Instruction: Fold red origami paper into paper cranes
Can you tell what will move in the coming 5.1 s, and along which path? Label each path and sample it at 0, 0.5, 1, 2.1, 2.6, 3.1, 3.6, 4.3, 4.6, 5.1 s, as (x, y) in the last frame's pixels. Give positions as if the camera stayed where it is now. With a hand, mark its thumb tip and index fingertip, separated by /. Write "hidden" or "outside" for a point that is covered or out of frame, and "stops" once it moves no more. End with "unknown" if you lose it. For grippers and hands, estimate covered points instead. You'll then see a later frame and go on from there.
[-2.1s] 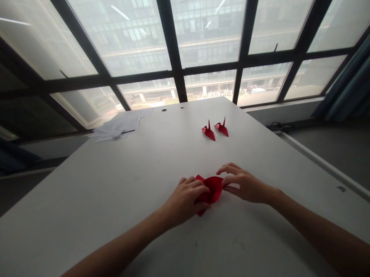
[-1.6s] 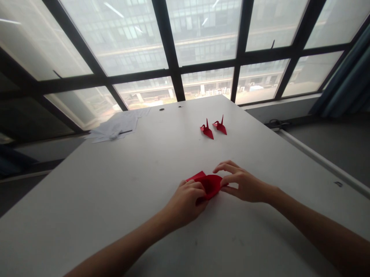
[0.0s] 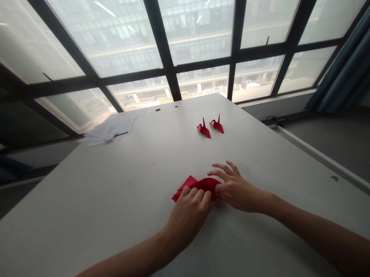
left hand: (210, 202)/(209, 201) (196, 198)/(204, 191) (193, 202)/(200, 195) (193, 203)/(202, 191) (188, 205)/(204, 194) (187, 206)/(204, 193) (188, 205)/(204, 193) (193, 207)/(205, 190) (203, 232)/(209, 196) (202, 233)/(203, 190)
right hand: (220, 191)/(215, 196) (218, 189)/(217, 193) (214, 184)/(214, 185) (205, 212)/(202, 183) (215, 192)/(204, 185) (219, 205)/(204, 200) (218, 205)/(213, 183) (207, 227)/(200, 190) (209, 220)/(201, 187) unknown

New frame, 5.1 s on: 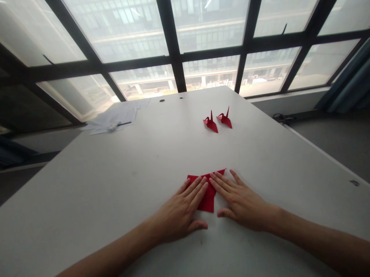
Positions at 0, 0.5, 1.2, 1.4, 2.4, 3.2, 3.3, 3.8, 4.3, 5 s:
partly folded red origami paper: (206, 189) (206, 190) (209, 196) (206, 202) (208, 200) (207, 200) (207, 199) (208, 203) (212, 211) (212, 211)
left hand: (209, 230)/(211, 186) (209, 230)/(211, 188) (213, 225)/(215, 193) (200, 194)/(213, 184) (207, 214)/(214, 190) (206, 215)/(214, 190) (206, 215)/(214, 186) (208, 220)/(215, 187) (209, 226)/(219, 193) (209, 226)/(220, 194)

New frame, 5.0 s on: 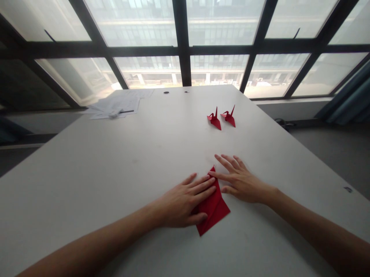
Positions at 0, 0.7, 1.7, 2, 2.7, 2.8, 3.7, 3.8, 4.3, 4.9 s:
partly folded red origami paper: (210, 203) (211, 203) (212, 206) (214, 209) (215, 205) (216, 206) (217, 209) stops
left hand: (206, 217)/(220, 188) (208, 218)/(219, 188) (211, 225)/(223, 188) (213, 208)/(222, 182) (221, 170)/(220, 170) stops
right hand: (221, 187)/(210, 173) (224, 185)/(209, 173) (218, 175)/(216, 173) (217, 174)/(217, 169) (220, 168)/(219, 170) (221, 167)/(219, 170) (220, 170)/(219, 177) (220, 170)/(220, 178) (220, 172)/(221, 178) (220, 174)/(218, 178)

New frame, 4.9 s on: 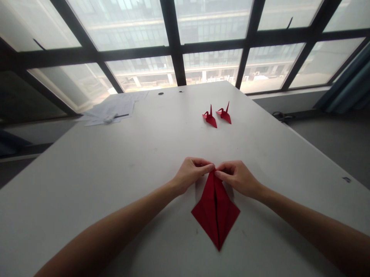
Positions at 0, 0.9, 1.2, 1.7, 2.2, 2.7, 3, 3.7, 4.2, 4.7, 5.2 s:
partly folded red origami paper: (216, 209) (221, 209) (221, 206) (216, 209) (216, 208) (217, 210) (217, 209) (214, 189) (213, 178) stops
left hand: (216, 167)/(215, 169) (215, 165)/(214, 171) (217, 168)/(217, 174) (218, 170)/(218, 172) (218, 169)/(217, 170) (218, 169)/(218, 172) (217, 168)/(216, 172) (222, 213)/(226, 196) (221, 204)/(223, 182) (222, 203)/(223, 182) (220, 196)/(223, 184)
right hand: (216, 173)/(215, 178) (214, 177)/(213, 181) (215, 175)/(216, 180) (217, 173)/(219, 182) (215, 177)/(214, 180) (217, 179)/(216, 182) (216, 179)/(215, 182) (222, 166)/(221, 156) (219, 186)/(210, 164) (219, 164)/(215, 151) (222, 178)/(211, 162)

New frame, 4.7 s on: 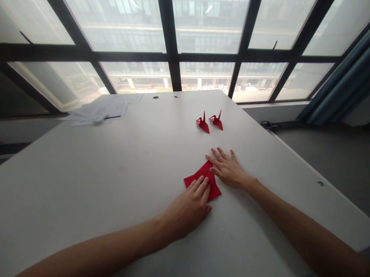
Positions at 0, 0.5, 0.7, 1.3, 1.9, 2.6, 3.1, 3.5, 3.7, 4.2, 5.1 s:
partly folded red origami paper: (203, 182) (205, 181) (205, 182) (205, 180) (204, 180) (206, 178) (205, 177) (207, 175) (207, 175) (209, 176) (213, 172)
left hand: (212, 207)/(213, 187) (210, 200)/(213, 188) (211, 209)/(211, 187) (213, 214)/(208, 181) (213, 214)/(208, 181) (212, 218)/(206, 181) (198, 198)/(192, 177) (214, 212)/(207, 178) (213, 211)/(208, 178) (206, 192)/(210, 182) (202, 169)/(204, 170)
right hand: (210, 169)/(206, 156) (212, 182)/(202, 167) (211, 186)/(202, 169) (219, 167)/(218, 152) (216, 171)/(215, 156) (211, 179)/(204, 165) (211, 179)/(204, 164) (218, 170)/(214, 157) (227, 158)/(224, 146) (220, 171)/(210, 163) (221, 166)/(216, 158)

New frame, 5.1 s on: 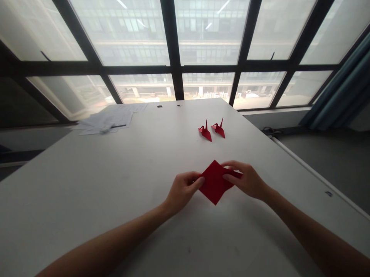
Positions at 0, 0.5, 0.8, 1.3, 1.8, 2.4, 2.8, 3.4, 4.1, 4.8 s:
partly folded red origami paper: (217, 182) (216, 183) (214, 182) (211, 180) (214, 180) (213, 181) (212, 181) (209, 183) (217, 188) (219, 185)
left hand: (206, 178)/(208, 179) (210, 195)/(216, 188) (211, 200)/(214, 187) (210, 200)/(212, 192) (209, 200)/(213, 191) (209, 194)/(211, 192) (197, 191)/(207, 188) (205, 185)/(210, 171) (213, 199)/(218, 194) (211, 199)/(217, 195)
right hand: (225, 175)/(219, 166) (221, 176)/(219, 172) (221, 180)/(215, 178) (218, 190)/(212, 171) (227, 166)/(224, 156) (222, 178)/(214, 171) (221, 179)/(214, 172) (212, 179)/(212, 186) (217, 179)/(222, 187) (227, 176)/(236, 185)

